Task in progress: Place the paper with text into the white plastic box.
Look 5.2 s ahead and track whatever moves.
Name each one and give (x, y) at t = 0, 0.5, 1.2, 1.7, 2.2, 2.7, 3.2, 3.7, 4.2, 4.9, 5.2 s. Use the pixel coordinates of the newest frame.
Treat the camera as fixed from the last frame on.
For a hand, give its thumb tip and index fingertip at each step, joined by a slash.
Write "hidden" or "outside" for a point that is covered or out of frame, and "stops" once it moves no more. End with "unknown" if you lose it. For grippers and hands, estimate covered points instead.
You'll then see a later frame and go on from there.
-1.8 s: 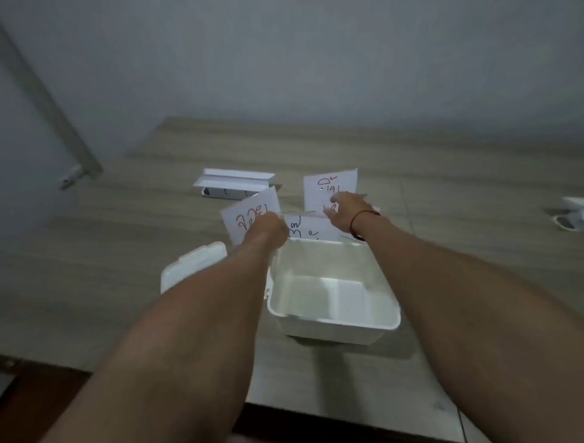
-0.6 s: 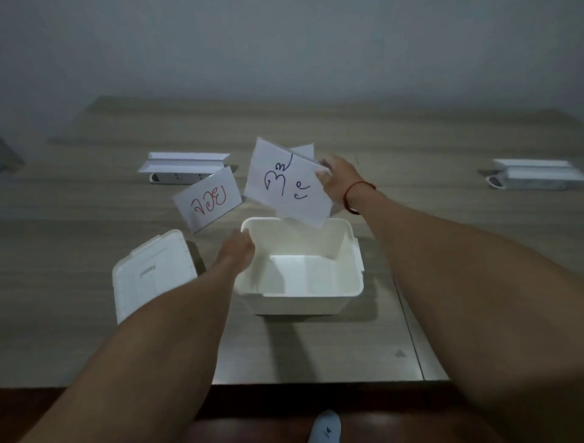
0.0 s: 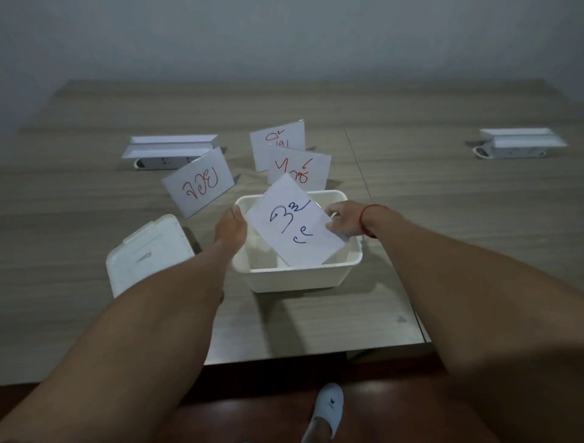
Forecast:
white plastic box: (297, 251) (295, 239) (280, 195) (282, 191) (284, 200) (279, 202) (276, 202) (267, 191) (273, 195) (271, 190) (271, 175)
paper card with blue text: (294, 222) (291, 262) (278, 221) (278, 221) (278, 221) hidden hidden hidden hidden hidden hidden
paper card with red text ไอซ์: (299, 169) (299, 169) (289, 157) (286, 154) (288, 144) (273, 212) (273, 212) (273, 212) (273, 212) hidden hidden
paper card with red text จอย: (199, 183) (199, 183) (199, 183) (199, 183) (199, 183) (199, 183) (205, 176) (198, 174) (259, 144) (277, 209) (277, 209)
left hand: (233, 206)/(239, 215) (237, 202)/(242, 213) (228, 173)/(236, 189) (231, 168)/(237, 184) (228, 182)/(229, 194) (225, 187)/(224, 196) (203, 159)/(190, 157) (193, 154)/(193, 156) (251, 109)/(243, 115) (229, 175)/(232, 169) (225, 170)/(230, 165)
right hand: (326, 225)/(323, 222) (312, 271)/(313, 261) (294, 159)/(298, 144) (303, 149)/(295, 147) (303, 115)/(294, 118) (282, 209)/(284, 212) (272, 172)/(272, 167) (266, 168)/(267, 154) (313, 181)/(320, 166) (320, 182)/(321, 178) (318, 168)/(319, 166)

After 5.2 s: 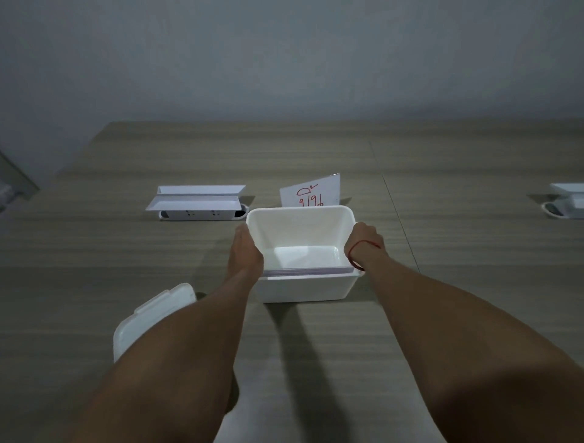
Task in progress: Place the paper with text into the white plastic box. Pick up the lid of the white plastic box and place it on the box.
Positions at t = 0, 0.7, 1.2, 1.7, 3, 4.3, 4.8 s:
white plastic box: (303, 254) (304, 236) (304, 235) (304, 241) (305, 265) stops
white plastic lid with handle: (155, 318) (155, 318) (155, 318) (155, 318) (155, 318) (118, 185) (228, 181)
paper card with red text มิ้น: (310, 195) (305, 180) (302, 174) (303, 175) hidden hidden (297, 254)
left hand: (251, 239)/(256, 231) (249, 195)/(252, 209) (253, 207)/(246, 213) (254, 234)/(244, 225) (130, 274)/(130, 290) (137, 186)/(137, 187) (174, 199)/(173, 185)
right hand: (359, 241)/(359, 235) (317, 187)/(310, 177) (310, 170)/(307, 171) (310, 157)/(307, 159) (180, 259)/(200, 259) (150, 120)/(171, 139) (280, 165)/(292, 171)

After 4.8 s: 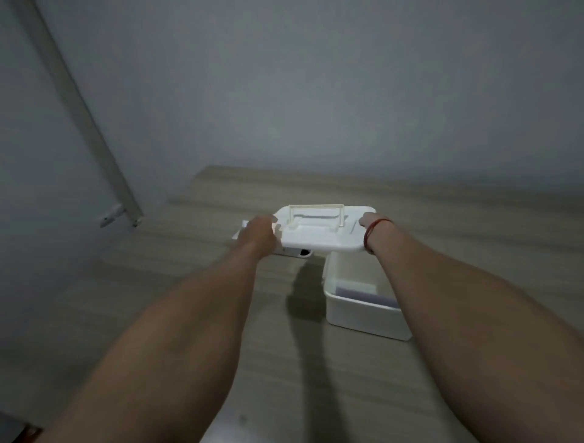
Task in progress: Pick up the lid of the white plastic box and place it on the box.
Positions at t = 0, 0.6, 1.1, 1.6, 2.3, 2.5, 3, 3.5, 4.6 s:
white plastic lid with handle: (319, 227) (381, 261) (380, 273) (379, 276) (378, 276) (378, 276) (378, 277) (377, 278) (368, 259)
left hand: (277, 235)/(275, 224) (331, 244)/(320, 252) (333, 265)/(324, 271) (333, 264)/(322, 269) (337, 262)/(320, 270) (336, 257)/(321, 267) (333, 262)/(333, 262) (329, 265)/(327, 269) (346, 249)/(318, 245)
right hand: (361, 220)/(367, 225) (429, 254)/(442, 262) (429, 266)/(437, 270) (429, 275)/(433, 279) (418, 266)/(422, 284) (418, 268)/(427, 285) (427, 272)/(435, 284) (430, 276)/(431, 281) (395, 254)/(417, 262)

